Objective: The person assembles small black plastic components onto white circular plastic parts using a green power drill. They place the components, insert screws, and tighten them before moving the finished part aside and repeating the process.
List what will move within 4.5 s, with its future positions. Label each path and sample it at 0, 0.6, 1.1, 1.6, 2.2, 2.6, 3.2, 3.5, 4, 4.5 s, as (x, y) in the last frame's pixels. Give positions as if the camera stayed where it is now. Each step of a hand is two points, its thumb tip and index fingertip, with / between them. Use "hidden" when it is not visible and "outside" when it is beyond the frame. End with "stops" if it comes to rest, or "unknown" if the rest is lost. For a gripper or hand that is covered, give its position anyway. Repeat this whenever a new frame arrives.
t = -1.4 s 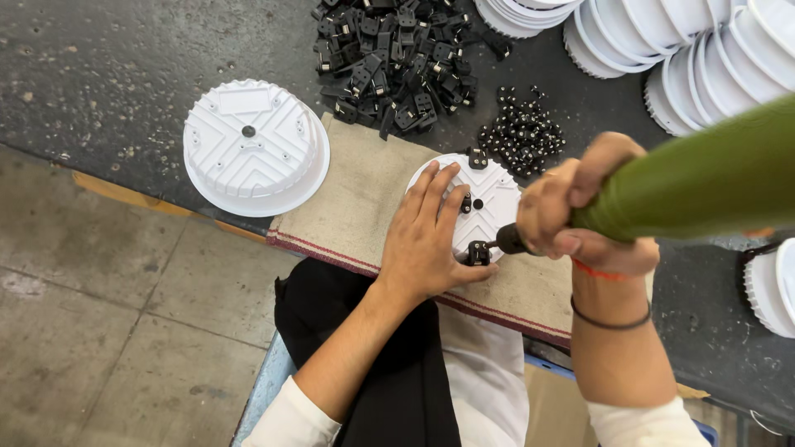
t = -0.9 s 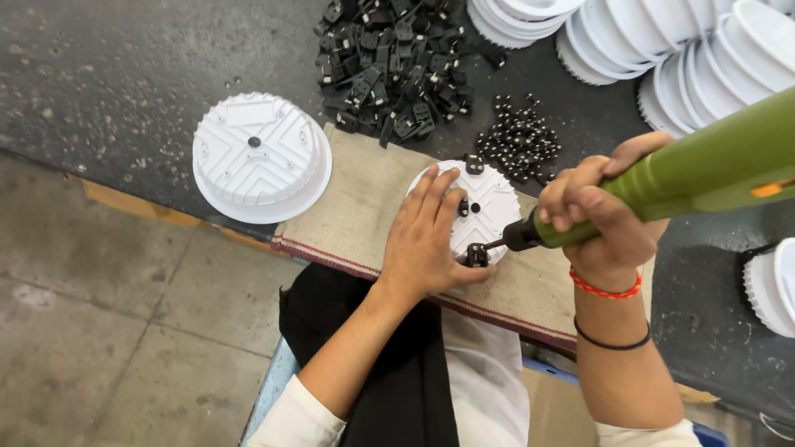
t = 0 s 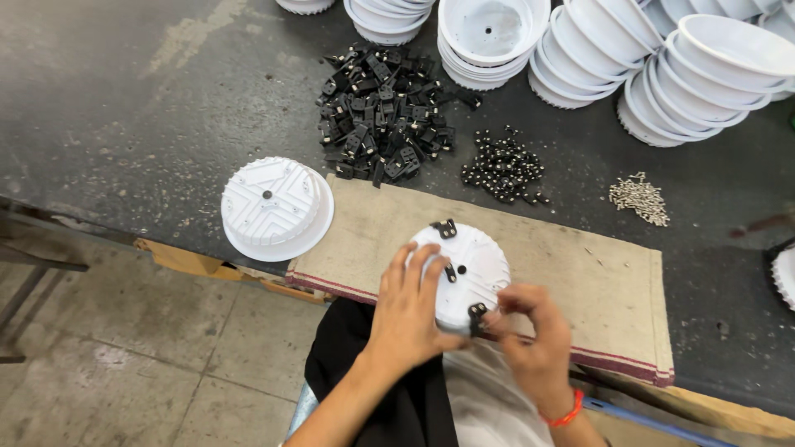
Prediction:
white round plastic housing with black clips: (460, 276) (458, 276) (453, 287) (457, 330) (484, 370) (753, 424) outside outside outside outside
white round plastic housing with black clips: (785, 276) (785, 276) (785, 276) (785, 276) (785, 276) (785, 276) (785, 276) (785, 276) (785, 276) outside
left hand: (462, 340)/(442, 261) (446, 314)/(443, 254) (434, 302)/(436, 262) (412, 312)/(413, 298) (452, 344)/(447, 316) (477, 337)/(480, 300) (459, 296)/(456, 277) (455, 297)/(451, 276) (465, 296)/(461, 275) (572, 370)/(595, 343)
right hand: (495, 312)/(510, 293) (485, 336)/(514, 268) (481, 339)/(495, 271) (470, 367)/(509, 295) (521, 410)/(541, 346) outside outside outside outside outside

